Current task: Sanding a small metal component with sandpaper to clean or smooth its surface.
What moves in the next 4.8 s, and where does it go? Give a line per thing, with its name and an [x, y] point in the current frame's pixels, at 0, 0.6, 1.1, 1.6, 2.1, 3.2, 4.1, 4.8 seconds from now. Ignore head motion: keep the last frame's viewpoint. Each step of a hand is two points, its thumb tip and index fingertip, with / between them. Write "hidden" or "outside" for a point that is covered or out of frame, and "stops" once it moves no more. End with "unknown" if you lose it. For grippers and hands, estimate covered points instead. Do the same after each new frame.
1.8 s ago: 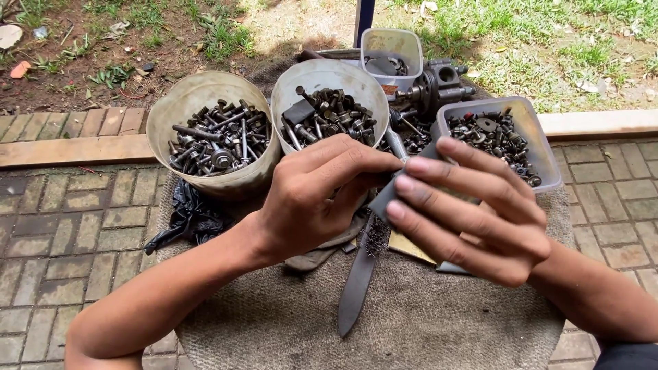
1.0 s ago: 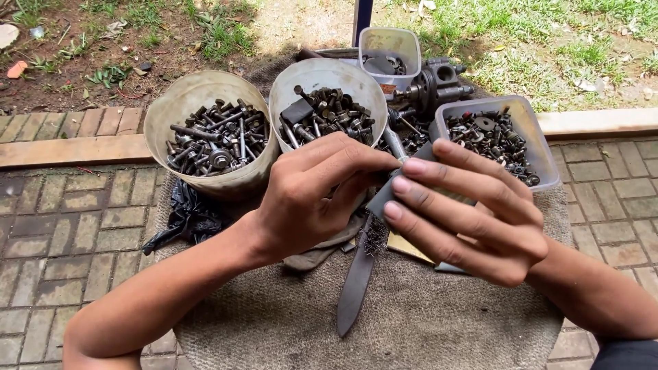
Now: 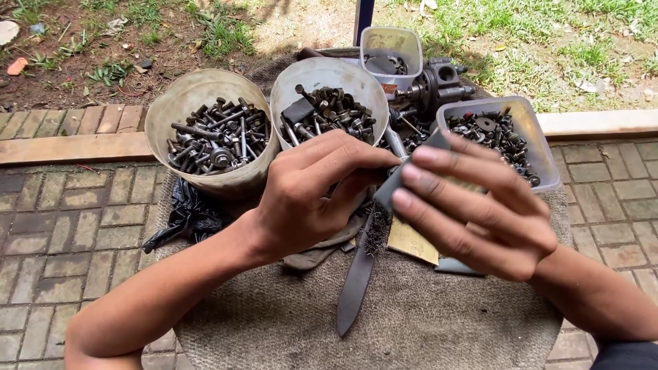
folded dark gray sandpaper: [413, 170] [404, 186] [414, 171] [420, 157] [421, 159] [423, 156] [415, 171] [422, 160]
right hand: [396, 202]/[395, 197] [395, 229]/[385, 211] [401, 203]/[394, 196] [409, 193]/[403, 180] [408, 189]/[404, 182] [413, 186]/[405, 179] [396, 198]/[392, 193] [405, 191]/[402, 183]

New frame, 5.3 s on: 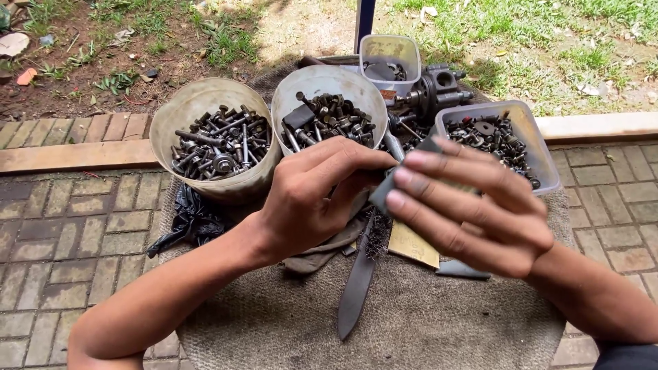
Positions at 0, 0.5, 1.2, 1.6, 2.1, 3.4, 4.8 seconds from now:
folded dark gray sandpaper: [407, 176] [406, 180] [423, 154] [405, 180] [411, 168] [424, 154] [419, 153]
small cylindrical metal component: [392, 171] [391, 173] [386, 172] [391, 172] [389, 170] [387, 168] [379, 160]
left hand: [376, 172]/[389, 165] [376, 172]/[389, 163] [377, 170]/[389, 164] [375, 171]/[389, 162] [376, 170]/[388, 163] [379, 166]/[389, 162] [365, 160]/[376, 154]
right hand: [395, 206]/[388, 197] [400, 210]/[386, 205] [419, 183]/[406, 175] [399, 210]/[385, 202] [393, 198]/[388, 189] [413, 183]/[405, 176] [415, 192]/[398, 175]

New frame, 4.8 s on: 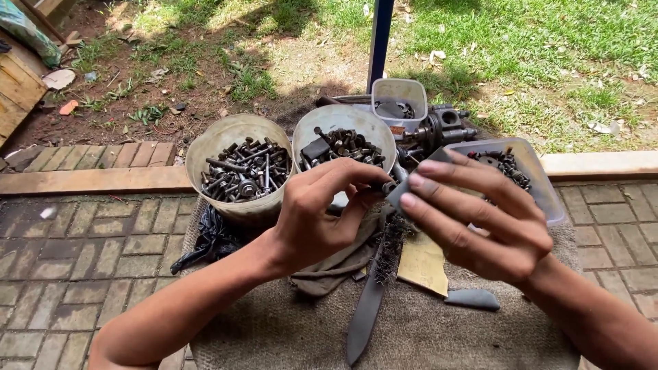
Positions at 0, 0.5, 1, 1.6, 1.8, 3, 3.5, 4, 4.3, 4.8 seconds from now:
left hand: [374, 188]/[384, 182] [372, 193]/[385, 182] [377, 192]/[384, 183] [377, 191]/[383, 180] [379, 189]/[384, 178] [387, 195]/[383, 182] [384, 189]/[390, 176] stops
right hand: [417, 215]/[402, 200] [422, 216]/[403, 200] [417, 212]/[399, 200] [412, 212]/[396, 202] [410, 207]/[397, 199] [427, 203]/[417, 194] [409, 204]/[403, 200] [407, 206]/[405, 196] [400, 210]/[398, 204] [404, 211]/[400, 201]

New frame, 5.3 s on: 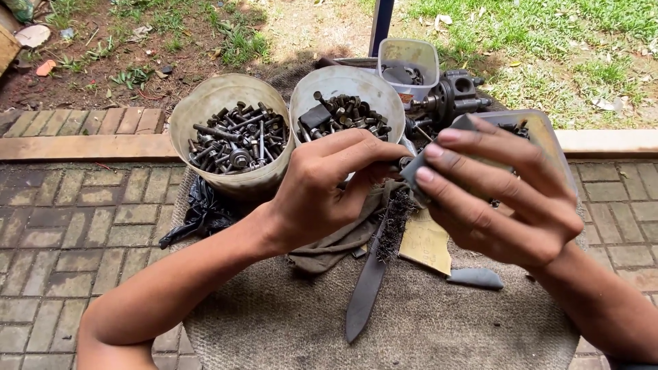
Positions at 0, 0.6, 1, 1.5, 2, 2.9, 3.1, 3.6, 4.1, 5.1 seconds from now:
folded dark gray sandpaper: [439, 153] [439, 159] [446, 147] [442, 150] [438, 154] [435, 155] [433, 156] [423, 166] [417, 176] [428, 158]
right hand: [418, 184]/[416, 174] [424, 190]/[419, 180] [432, 174]/[426, 166] [427, 183]/[421, 174] [423, 180]/[413, 176] [419, 181]/[412, 178] [420, 183]/[409, 178] [410, 193]/[401, 186] [411, 201]/[396, 201] [412, 183]/[410, 181]

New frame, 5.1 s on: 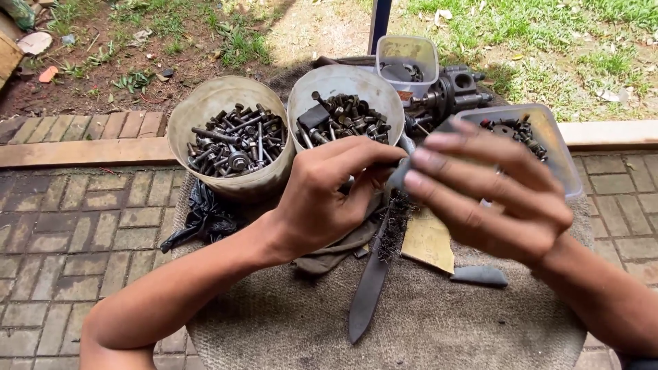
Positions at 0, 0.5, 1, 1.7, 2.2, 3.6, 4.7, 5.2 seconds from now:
folded dark gray sandpaper: [426, 157] [425, 166] [422, 167] [427, 150] [431, 144] [427, 153] [420, 161] [433, 144]
left hand: [385, 167]/[401, 159] [387, 168]/[402, 159] [393, 167]/[405, 161] [385, 166]/[403, 158] [371, 164]/[398, 155] [386, 178]/[403, 168] [389, 167]/[402, 158] [379, 164]/[400, 158]
right hand: [410, 183]/[407, 181] [413, 199]/[402, 190] [418, 194]/[401, 192] [408, 174]/[405, 170] [422, 168]/[414, 166] [413, 176]/[411, 176] [410, 192]/[400, 183] [423, 171]/[417, 166]

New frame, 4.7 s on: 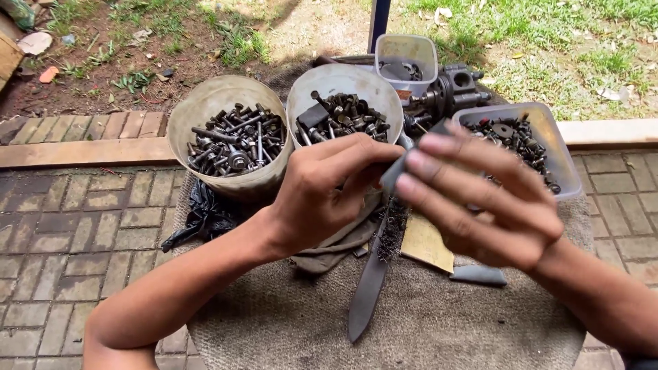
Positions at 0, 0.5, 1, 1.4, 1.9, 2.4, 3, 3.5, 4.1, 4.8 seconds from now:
folded dark gray sandpaper: [418, 159] [431, 143] [431, 148] [416, 176] [412, 180] [417, 166] [416, 173] [416, 174] [413, 176] [422, 158]
left hand: [387, 165]/[400, 156] [378, 162]/[398, 157] [374, 163]/[397, 154] [387, 166]/[399, 155] [386, 161]/[403, 149] [381, 161]/[400, 149] [386, 165]/[404, 155] [383, 164]/[402, 152] [389, 162]/[394, 155] [374, 157]/[396, 150]
right hand: [408, 190]/[398, 181] [421, 170]/[415, 164] [426, 182]/[412, 171] [406, 199]/[400, 201] [406, 202]/[393, 204] [413, 199]/[399, 187] [411, 204]/[399, 198] [408, 205]/[400, 198] [404, 196]/[393, 202] [412, 191]/[402, 181]

